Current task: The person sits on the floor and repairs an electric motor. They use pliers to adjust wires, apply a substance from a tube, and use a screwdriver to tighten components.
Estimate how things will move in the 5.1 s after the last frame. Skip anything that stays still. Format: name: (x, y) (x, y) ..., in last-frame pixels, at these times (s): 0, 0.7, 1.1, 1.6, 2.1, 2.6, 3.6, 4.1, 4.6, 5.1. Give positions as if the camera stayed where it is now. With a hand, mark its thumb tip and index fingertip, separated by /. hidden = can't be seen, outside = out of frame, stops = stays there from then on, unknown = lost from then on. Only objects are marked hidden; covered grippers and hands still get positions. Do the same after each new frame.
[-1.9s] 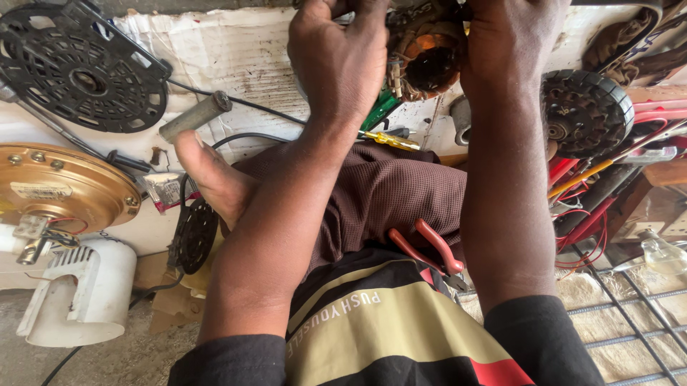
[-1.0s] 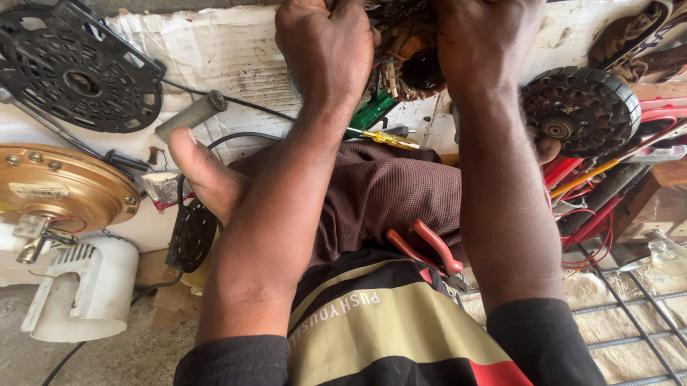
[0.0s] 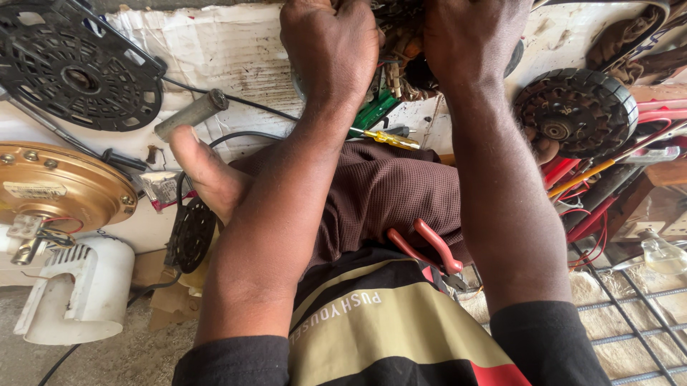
small white glue tube: hidden hidden hidden (548, 45) (557, 52) (563, 48) (571, 52) (577, 57) (449, 86) outside
left hand: outside/(359, 26) outside/(359, 25) outside/(366, 7) outside outside outside/(370, 7) outside/(377, 12) outside (459, 111)/(463, 77) (422, 24)/outside
right hand: outside outside outside (557, 67)/(565, 51) (560, 79)/(567, 64) (564, 76)/(574, 56) (566, 79)/(567, 70) (568, 81)/(574, 68) (454, 97)/(455, 81) (479, 107)/(473, 89)

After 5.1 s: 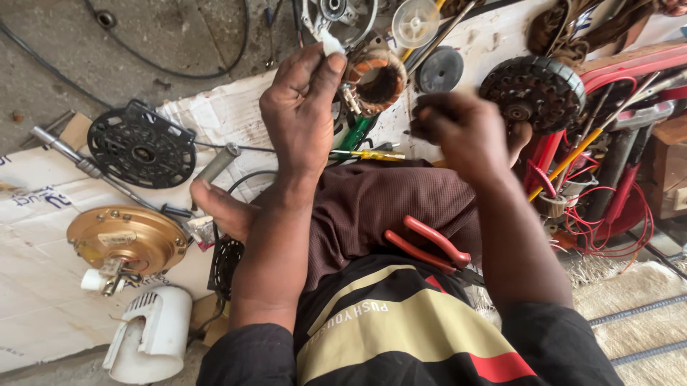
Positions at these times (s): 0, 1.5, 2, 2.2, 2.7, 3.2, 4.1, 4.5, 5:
small white glue tube: (331, 45) (299, 37) (296, 30) (295, 28) (291, 28) (291, 26) (308, 22) hidden hidden
yellow-handled screwdriver: (371, 154) (431, 83) (360, 37) (357, 35) stops
left hand: (338, 65)/(334, 49) (307, 55)/(310, 45) (307, 49)/(309, 37) (305, 46)/(308, 32) (300, 44)/(308, 42) (299, 42)/(306, 34) (311, 33)/(321, 37) (305, 29)/(314, 25) (302, 27)/(315, 27)
right hand: (427, 113)/(420, 102) (437, 103)/(433, 66) (367, 42)/(368, 27) (364, 36)/(364, 25) (356, 32)/(352, 20) (357, 33)/(353, 21) (360, 33)/(364, 25) stops

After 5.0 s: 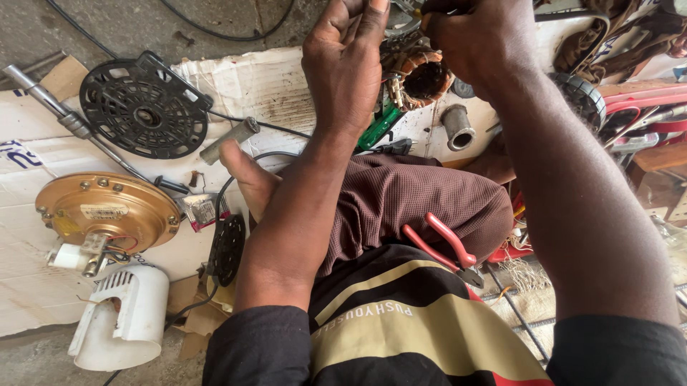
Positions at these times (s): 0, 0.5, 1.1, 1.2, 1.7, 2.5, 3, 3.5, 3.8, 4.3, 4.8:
right hand: (429, 21)/(433, 12) (426, 18)/(427, 12) (423, 16)/(425, 8) (424, 16)/(425, 9) (423, 7)/(434, 4) (428, 15)/(429, 6) (442, 18)/(428, 2) (432, 16)/(426, 5) stops

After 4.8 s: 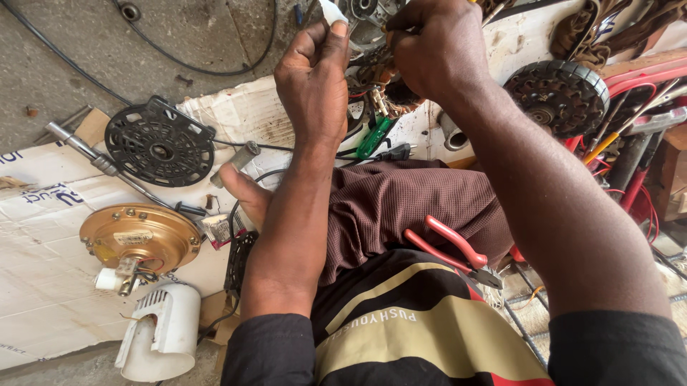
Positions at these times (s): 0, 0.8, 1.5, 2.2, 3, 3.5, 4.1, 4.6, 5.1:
small white glue tube: (333, 14) (340, 16) (341, 16) (342, 16) (346, 17) stops
left hand: (337, 27)/(343, 21) (346, 33)/(347, 24) (348, 33)/(348, 23) stops

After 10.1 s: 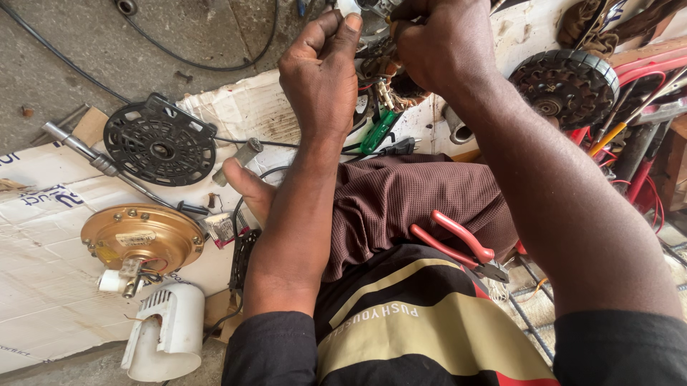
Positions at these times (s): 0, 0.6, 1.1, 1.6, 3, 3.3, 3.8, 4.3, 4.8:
right hand: (397, 22)/(396, 18) (396, 24)/(397, 25) (406, 31)/(405, 25) (412, 27)/(410, 18) (405, 14)/(398, 11) (406, 18)/(397, 5) (402, 28)/(401, 23) (396, 28)/(393, 26) (390, 25)/(386, 18)

